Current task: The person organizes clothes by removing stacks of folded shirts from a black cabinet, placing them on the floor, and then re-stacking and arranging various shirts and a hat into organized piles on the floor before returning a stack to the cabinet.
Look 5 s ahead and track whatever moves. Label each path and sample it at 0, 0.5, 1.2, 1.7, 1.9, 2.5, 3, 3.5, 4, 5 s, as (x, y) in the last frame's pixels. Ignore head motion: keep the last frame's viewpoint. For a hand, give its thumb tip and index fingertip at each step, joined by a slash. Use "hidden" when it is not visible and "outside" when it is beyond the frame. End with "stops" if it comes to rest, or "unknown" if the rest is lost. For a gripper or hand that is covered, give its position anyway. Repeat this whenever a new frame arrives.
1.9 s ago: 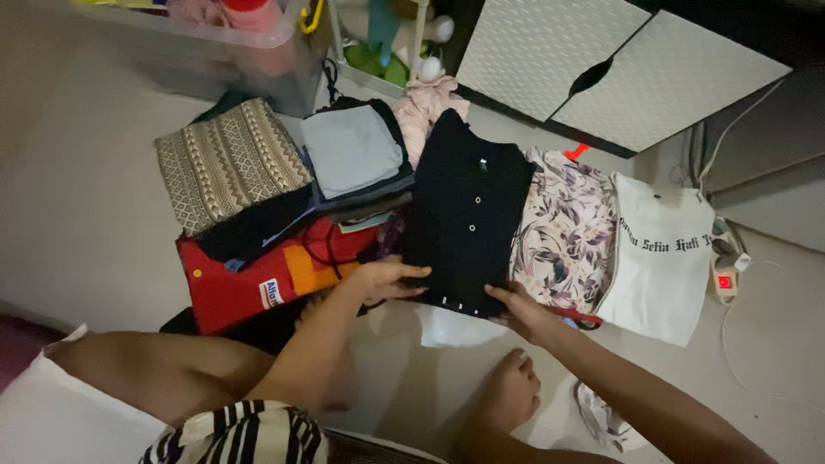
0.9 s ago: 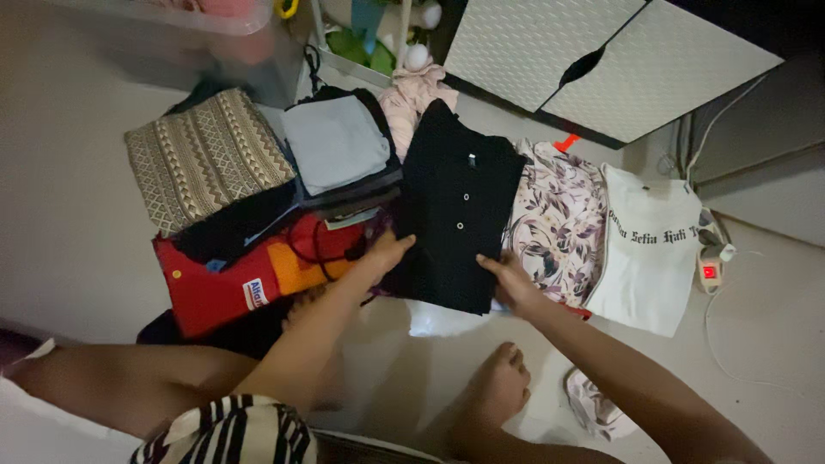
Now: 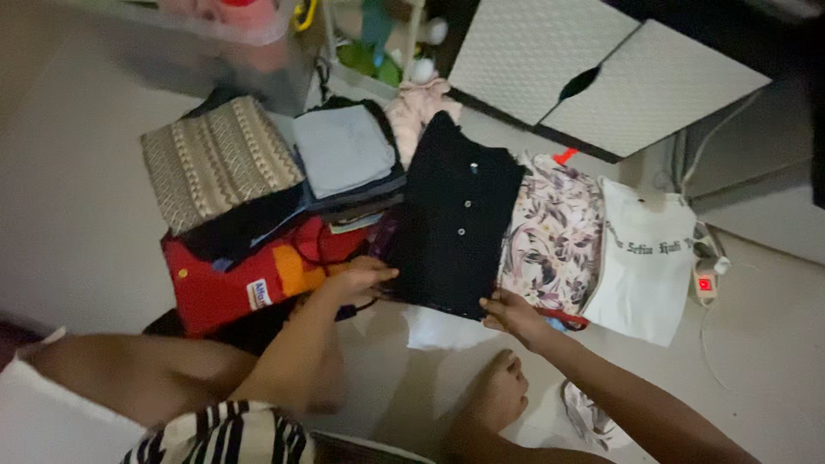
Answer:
black buttoned shirt: (456, 219) (468, 244) (481, 234) (481, 234) (481, 234) (481, 234) (481, 234) (481, 234) (481, 234) hidden
pink floral shirt: (554, 237) (554, 237) (578, 237) (596, 230) (594, 239) (593, 244) (648, 190) (557, 157) (472, 222) (488, 229)
left hand: (398, 273)/(389, 272) (406, 306)/(383, 295) (531, 310)/(534, 299) (538, 243)/(539, 267) (549, 258)/(551, 262) (551, 272)/(558, 259) (597, 184)/(609, 174) (482, 182)/(490, 180) (413, 266)/(414, 267) (438, 280)/(423, 237)
right hand: (484, 301)/(493, 303) (500, 330)/(505, 321) (570, 303)/(569, 286) (588, 294)/(589, 281) (571, 304)/(573, 281) (614, 281)/(584, 281) (689, 199)/(680, 179) (589, 203)/(598, 165) (495, 284)/(490, 269) (498, 302)/(509, 279)

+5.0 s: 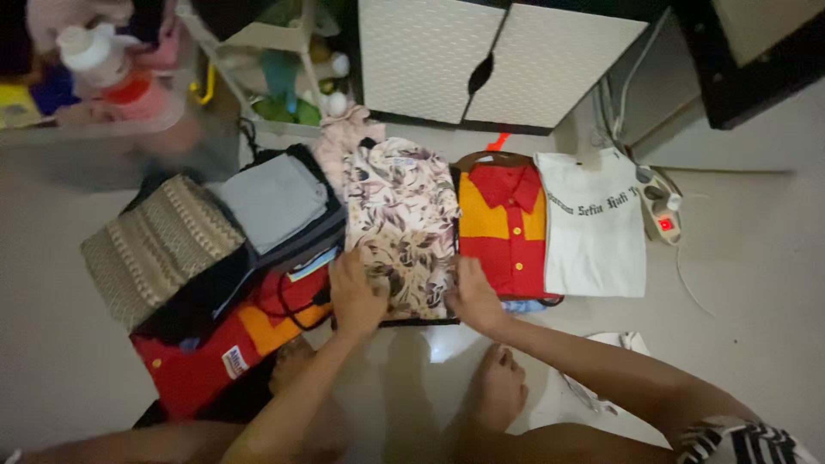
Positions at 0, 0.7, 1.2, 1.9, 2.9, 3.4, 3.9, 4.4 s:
pink floral shirt: (402, 229) (421, 224) (421, 224) (421, 224) (421, 224) (421, 224) (421, 224) hidden
red and yellow collared shirt: (501, 229) (501, 229) (517, 207) (522, 216) (551, 189) (513, 76) (405, 215) (405, 233)
left hand: (385, 288)/(359, 252) (463, 311)/(470, 292) (459, 267)/(463, 272) (493, 254)/(492, 246) (504, 199)/(510, 193) (440, 103)/(443, 90) (373, 279)/(370, 260) (366, 295)/(369, 295)
right hand: (450, 293)/(454, 268) (501, 287)/(486, 260) (518, 273)/(503, 243) (553, 267)/(548, 240) (580, 204)/(556, 202) (555, 91)/(544, 79) (440, 253)/(446, 233) (443, 271)/(450, 250)

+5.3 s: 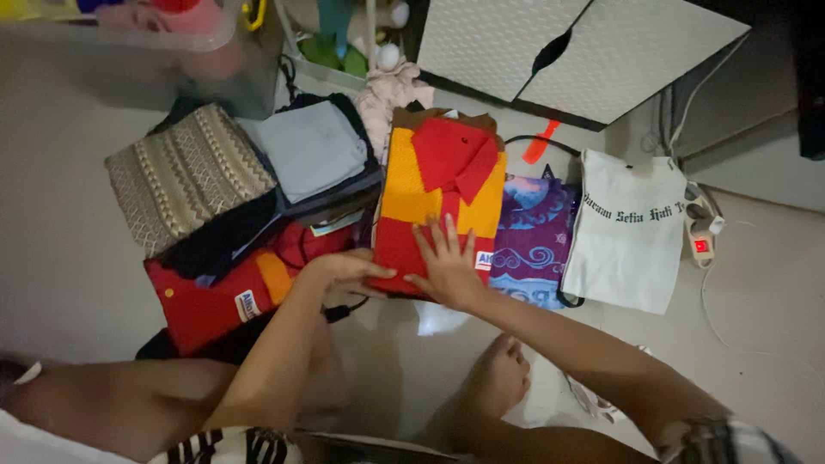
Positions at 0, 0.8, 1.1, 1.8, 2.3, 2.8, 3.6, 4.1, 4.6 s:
red and orange collared shirt: (236, 289) (236, 289) (236, 289) (236, 289) (236, 289) (164, 293) (100, 295) (95, 318) outside
clothes stack with beige patterned top: (188, 178) (188, 178) (188, 178) (188, 178) (188, 178) (198, 154) (197, 145) (180, 165) (180, 165)
left hand: (395, 269)/(402, 266) (372, 167)/(368, 165) (318, 98)/(321, 84) (242, 238)/(254, 227) (257, 278)/(254, 261) (224, 273)/(190, 281) (223, 280)/(211, 271) (243, 301)/(229, 285) (177, 307)/(186, 280)
right hand: (406, 280)/(416, 225) (434, 260)/(415, 220) (409, 230)/(397, 196) (357, 267)/(346, 251) (316, 282)/(310, 261) (252, 244)/(266, 240) (223, 222)/(221, 219) (212, 273)/(247, 247) (235, 318)/(235, 277)

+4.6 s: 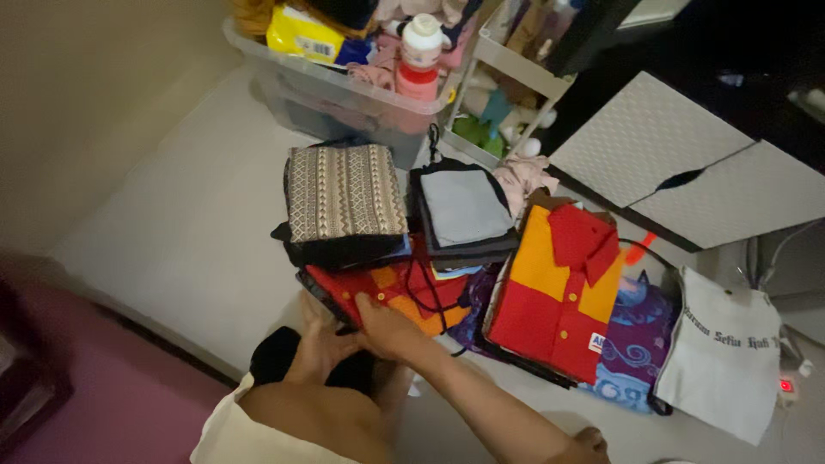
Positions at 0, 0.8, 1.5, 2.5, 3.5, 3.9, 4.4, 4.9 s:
red and orange collared shirt: (384, 299) (607, 279) (668, 314) (636, 304) (608, 292) (593, 285) (585, 293) (580, 281)
left hand: (322, 310)/(323, 290) (416, 212)/(487, 272) (531, 282)/(535, 294) (523, 310)/(516, 310) (511, 308)/(505, 304) (505, 310)/(493, 306) (501, 304)/(493, 291) (478, 306)/(470, 311)
right hand: (357, 336)/(363, 301) (541, 313)/(503, 270) (581, 364)/(558, 356) (584, 355)/(591, 354) (591, 344)/(589, 329) (581, 344)/(578, 332) (578, 334)/(611, 316) (512, 312)/(541, 283)

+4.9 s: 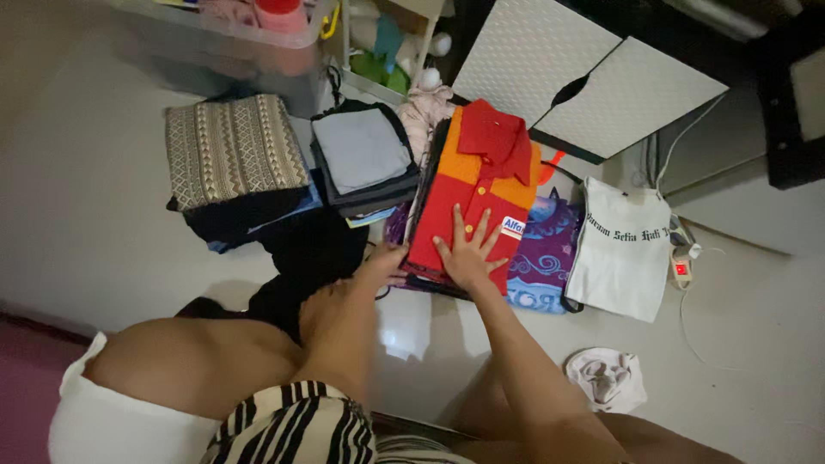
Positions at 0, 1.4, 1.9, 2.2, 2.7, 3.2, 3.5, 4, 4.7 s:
red and yellow collared shirt: hidden (459, 291) (466, 270) (454, 283) hidden hidden hidden hidden hidden
left hand: (407, 243)/(403, 250) (430, 240)/(417, 235) (441, 218)/(428, 225) (443, 213)/(423, 211) (431, 211)/(423, 194) (428, 230)/(421, 212) (420, 251)/(418, 244) (416, 280)/(425, 265) (401, 288)/(402, 272)
right hand: (432, 242)/(456, 208) (516, 267)/(508, 267) (519, 254)/(509, 258) (509, 255)/(501, 256) (504, 222)/(514, 215) (503, 236)/(519, 224) (501, 254)/(518, 254) (494, 283)/(504, 280) (428, 257)/(444, 221)

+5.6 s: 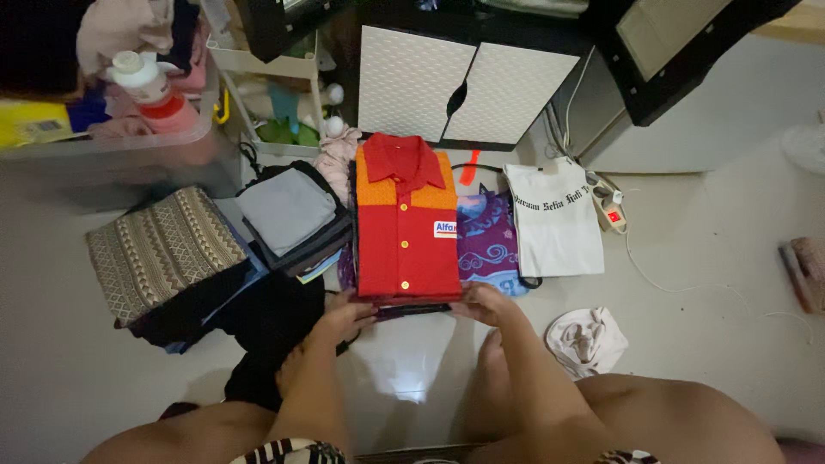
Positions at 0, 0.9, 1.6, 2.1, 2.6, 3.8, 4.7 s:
left hand: (367, 303)/(365, 290) (367, 306)/(364, 299) (374, 299)/(372, 293) (362, 284)/(371, 284) (348, 298)/(351, 299) (462, 207)/(458, 191) (518, 235)/(507, 237)
right hand: (461, 300)/(450, 286) (450, 295)/(447, 290) (446, 296)/(445, 290) (442, 293)/(438, 286) (449, 290)/(447, 287) (487, 216)/(492, 210) (575, 233)/(588, 239)

